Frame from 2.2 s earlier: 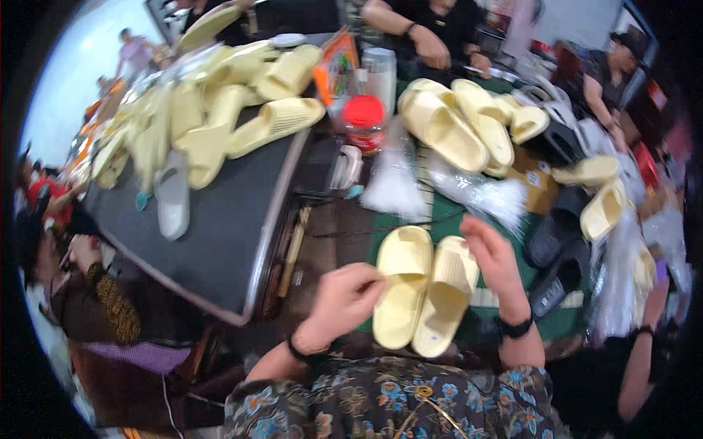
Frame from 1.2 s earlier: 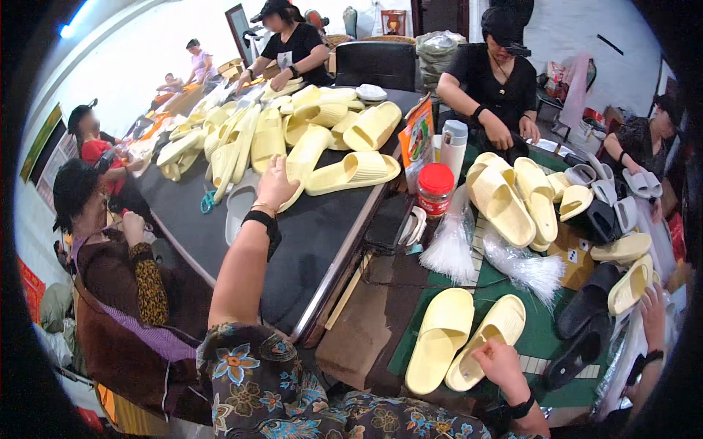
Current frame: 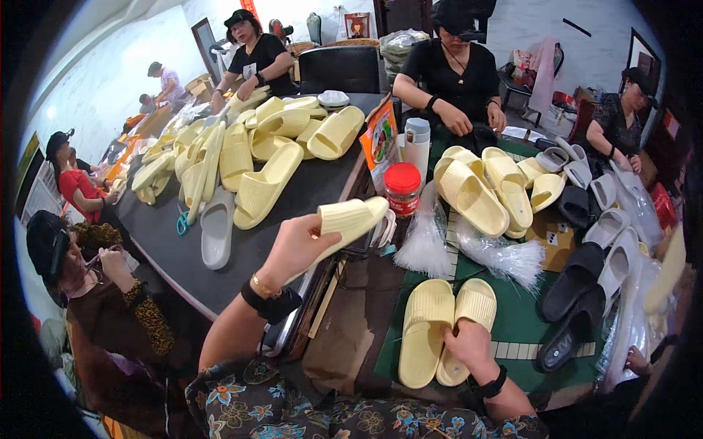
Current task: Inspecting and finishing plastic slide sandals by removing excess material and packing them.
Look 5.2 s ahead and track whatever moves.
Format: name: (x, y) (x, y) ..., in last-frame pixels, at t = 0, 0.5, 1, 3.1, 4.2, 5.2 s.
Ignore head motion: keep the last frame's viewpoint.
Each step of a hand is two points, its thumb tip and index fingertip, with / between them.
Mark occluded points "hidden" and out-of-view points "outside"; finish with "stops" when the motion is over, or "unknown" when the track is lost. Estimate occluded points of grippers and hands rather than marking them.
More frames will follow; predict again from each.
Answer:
yellow slide sandal: (425, 333) (564, 286) (571, 248) stops
yellow slide sandal: (466, 329) (594, 285) (597, 300) stops
yellow slide sandal: (341, 225) (300, 225) (282, 218) (419, 335) stops
yellow slide sandal: hidden hidden hidden (254, 191) (292, 212) (286, 211)
left hand: (336, 234)/(329, 223) (309, 233)/(293, 229) (270, 200)/(260, 185) (259, 163)/(251, 169) (294, 177)/(288, 161) (273, 226)/(259, 220)
right hand: (444, 331)/(457, 334) (586, 290)/(589, 298) (536, 305)/(539, 311) (474, 332)/(467, 322) stops

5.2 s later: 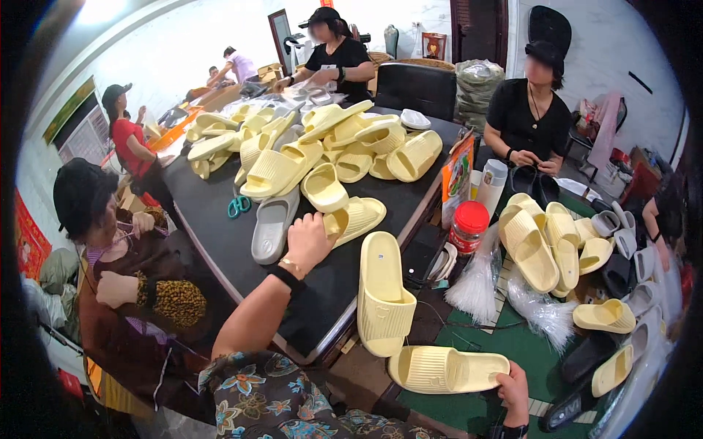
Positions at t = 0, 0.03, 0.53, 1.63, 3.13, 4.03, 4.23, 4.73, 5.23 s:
yellow slide sandal: (448, 370) (448, 370) (448, 369) (446, 371) (450, 366) (469, 370) (487, 379) (512, 409) (487, 406)
yellow slide sandal: (349, 223) (348, 224) (348, 246) stops
yellow slide sandal: (272, 172) (272, 172) (272, 172) (272, 172) (248, 131) (380, 352) (370, 352) (385, 345) (414, 330)
yellow slide sandal: (303, 157) (303, 157) (303, 157) (303, 157) (279, 113) (429, 405) (417, 402) (400, 409) (433, 390)
left hand: (333, 235)/(320, 225) (334, 235)/(319, 224) (328, 241)/(319, 242) (327, 177)/(322, 176) (218, 154)/(214, 150) (361, 318)/(368, 307) (352, 314)/(359, 306) (392, 306)/(396, 295) (435, 375)/(449, 351)
right hand: (498, 377)/(495, 366) (498, 377)/(495, 366) (498, 377)/(494, 366) (496, 378)/(494, 367) (500, 375)/(497, 363) (511, 376)/(506, 364) (539, 380)/(533, 367) (568, 395)/(561, 380) (547, 386)/(539, 373)

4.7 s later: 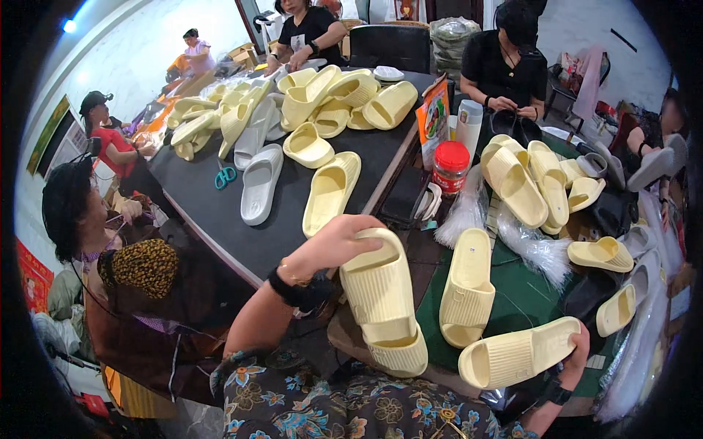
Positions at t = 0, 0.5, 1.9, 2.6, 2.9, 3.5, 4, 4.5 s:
yellow slide sandal: (518, 353) (493, 351) (488, 342) (490, 339) (465, 335) (445, 311) (456, 314) (453, 313)
yellow slide sandal: (467, 288) (467, 288) (480, 267) (470, 290) (488, 291) (524, 302) (524, 302) (502, 306)
yellow slide sandal: (377, 285) (400, 266) stops
yellow slide sandal: (395, 345) (427, 319) stops
left hand: (379, 245)/(382, 234) (433, 318)/(445, 292) (442, 312)/(433, 297) (455, 374)/(484, 352) (442, 345)/(451, 338) (435, 307)/(458, 284) (446, 319)/(474, 301) (403, 300)/(422, 275)
right hand: (574, 336)/(565, 321) (550, 327)/(541, 314) (542, 313)/(533, 307) (507, 287)/(515, 272) (505, 323)/(519, 318) (518, 341)/(520, 346) (554, 310)/(552, 310) (465, 308)/(477, 321)

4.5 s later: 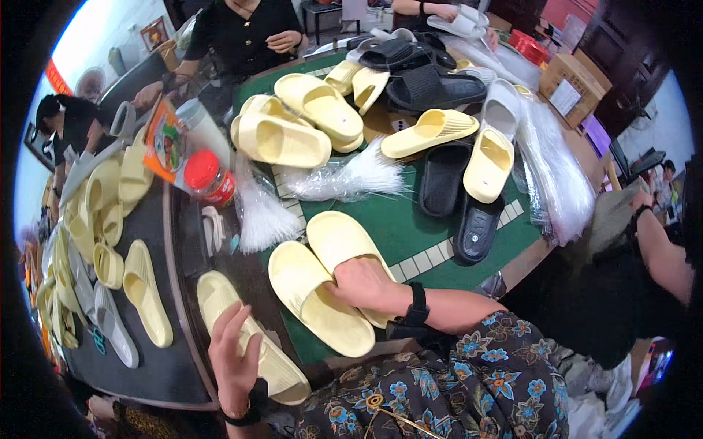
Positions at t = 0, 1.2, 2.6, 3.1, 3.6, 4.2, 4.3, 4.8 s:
yellow slide sandal: (319, 299) (398, 96) stops
yellow slide sandal: (351, 261) (424, 157) stops
yellow slide sandal: (228, 313) (229, 320) (210, 342) (266, 314) (293, 304) (302, 298) stops
yellow slide sandal: (279, 376) (279, 376) (361, 305) (339, 273) (346, 282) stops
left hand: (255, 339)/(245, 310) (224, 331)/(212, 312) (185, 350)/(159, 311) (248, 316)/(248, 281) (277, 299)/(275, 261) (298, 292)/(266, 258) (265, 279)/(229, 250) (205, 225)/(186, 218)
right hand: (324, 287)/(349, 284) (308, 368)/(290, 349) (421, 297)/(409, 295) (368, 268)/(349, 232) (368, 270)/(357, 231) (369, 274)/(362, 236) (373, 267)/(372, 234) (375, 256)/(375, 244)

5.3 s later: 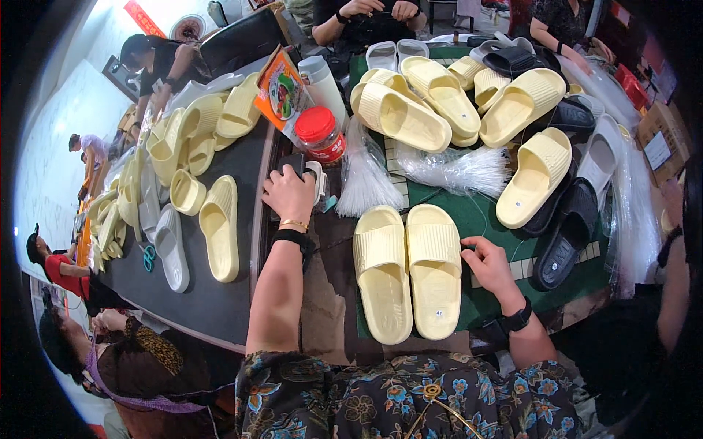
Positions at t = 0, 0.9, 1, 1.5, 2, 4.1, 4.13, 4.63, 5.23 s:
thin clear plastic tie: hidden hidden hidden (425, 288) (408, 273) (416, 287) (416, 287) (426, 296) (410, 276)
left hand: (303, 176)/(288, 175) (417, 295)/(430, 274) (419, 297)/(428, 282) (422, 303)/(423, 295) (386, 279)/(383, 275) (397, 311)/(397, 308) (399, 313)/(398, 310) (409, 328)/(412, 321) (379, 291)/(383, 283)
right hand: (464, 253)/(465, 243) (423, 307)/(415, 297) (422, 315)/(412, 304) (439, 296)/(428, 283) (437, 288)/(432, 271) (446, 299)/(434, 282) (447, 299)/(436, 283) (449, 301)/(442, 286) (447, 310)/(440, 287)

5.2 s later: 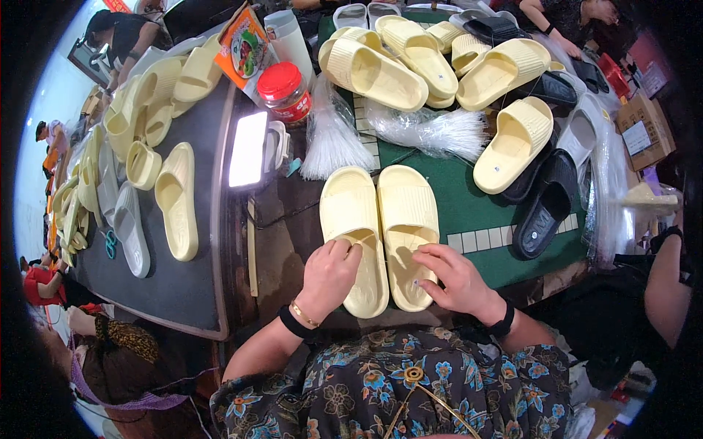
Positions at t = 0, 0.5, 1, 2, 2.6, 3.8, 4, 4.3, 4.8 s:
thin clear plastic tie: (384, 244) (370, 227) (377, 212) (371, 181) (371, 183) (373, 185) (377, 184) (377, 182) (367, 177)
left hand: (351, 261)/(355, 252) (322, 226)/(322, 216) (322, 189)/(314, 192) (363, 191)/(359, 186) (363, 193)/(360, 189) (369, 192)/(367, 189) (370, 191)/(366, 190) (371, 191)/(367, 189) (345, 192)/(338, 178)
right hand: (426, 280)/(418, 255) (413, 263)/(407, 241) (432, 240)/(430, 225) (380, 180)/(378, 174) (379, 186)/(377, 181) (383, 189)/(382, 186) (385, 186)/(385, 184) (386, 185)/(385, 184) (390, 182)/(387, 178)

